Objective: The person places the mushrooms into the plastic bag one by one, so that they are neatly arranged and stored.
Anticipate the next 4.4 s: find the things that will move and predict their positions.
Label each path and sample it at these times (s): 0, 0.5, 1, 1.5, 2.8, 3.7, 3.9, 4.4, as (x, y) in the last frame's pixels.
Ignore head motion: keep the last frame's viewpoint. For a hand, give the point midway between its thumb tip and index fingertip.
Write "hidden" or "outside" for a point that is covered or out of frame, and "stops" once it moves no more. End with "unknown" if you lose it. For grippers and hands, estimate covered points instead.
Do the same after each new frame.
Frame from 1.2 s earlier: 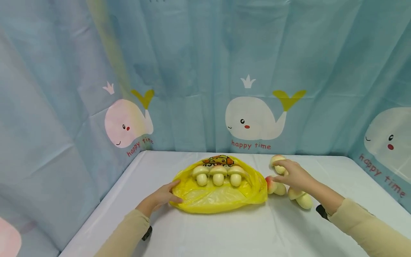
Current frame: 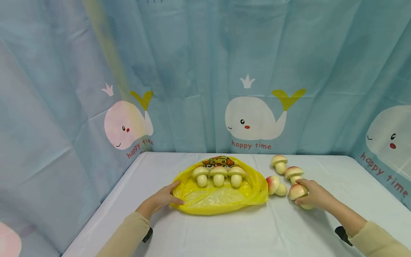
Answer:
cream toy mushroom with pink cap: (301, 196) (303, 195) (301, 189) (289, 182) (256, 179) (232, 181) (227, 182) (213, 185)
right hand: (295, 193) (298, 190) (298, 184) (287, 178) (255, 176) (230, 178) (226, 180) (211, 183)

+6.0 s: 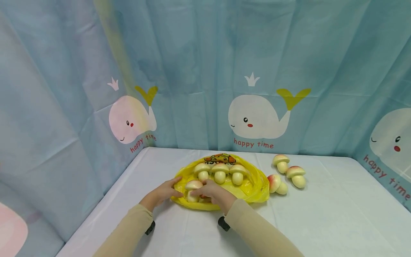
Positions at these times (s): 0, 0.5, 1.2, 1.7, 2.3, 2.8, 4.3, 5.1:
cream toy mushroom with pink cap: (277, 184) (277, 184) (277, 184) (277, 184) (275, 183) (278, 183) (220, 189) (214, 191)
right hand: (192, 190) (196, 188) (233, 185) (265, 174) (269, 182) (273, 179) (219, 183) (212, 190)

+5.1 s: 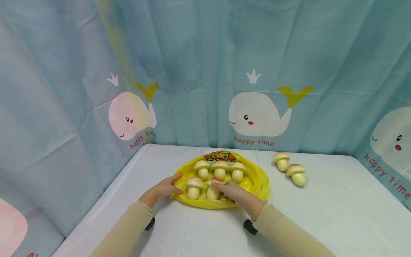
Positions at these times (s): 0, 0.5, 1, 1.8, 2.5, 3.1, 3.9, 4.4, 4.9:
right hand: (212, 188) (212, 190) (212, 187) (210, 187) (215, 186) (245, 176) (280, 166) (291, 163) (291, 169)

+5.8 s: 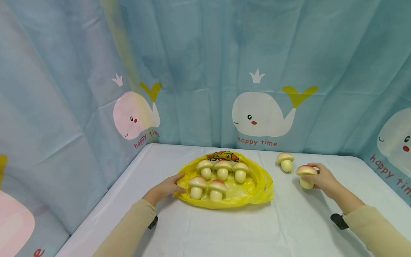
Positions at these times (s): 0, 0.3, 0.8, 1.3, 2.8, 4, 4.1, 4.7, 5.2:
cream toy mushroom with pink cap: (306, 176) (306, 179) (302, 179) (293, 179) (246, 185) (236, 193) stops
right hand: (304, 172) (304, 174) (301, 174) (292, 174) (241, 180) (233, 191) (233, 191) (231, 189) (230, 189)

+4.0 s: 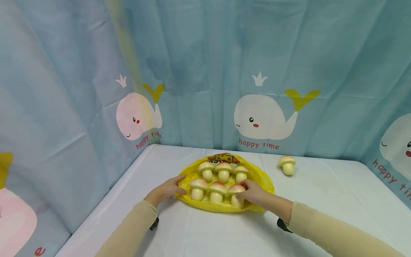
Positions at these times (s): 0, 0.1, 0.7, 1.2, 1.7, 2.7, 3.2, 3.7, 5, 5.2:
right hand: (234, 193) (234, 193) (232, 191) (230, 191) (231, 191) (230, 191) (240, 184) (258, 174) (282, 159) (283, 159)

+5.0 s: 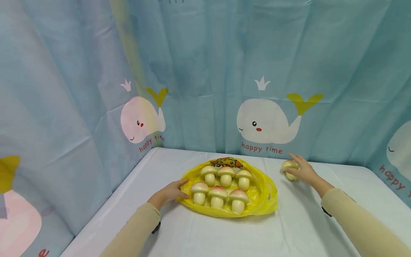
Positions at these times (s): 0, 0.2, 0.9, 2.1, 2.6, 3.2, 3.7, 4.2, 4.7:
cream toy mushroom with pink cap: (290, 169) (290, 169) (292, 173) (288, 181) (277, 186) (261, 188) (255, 189) (255, 191) (253, 192)
right hand: (285, 163) (286, 163) (287, 170) (284, 176) (273, 180) (257, 183) (251, 185) stops

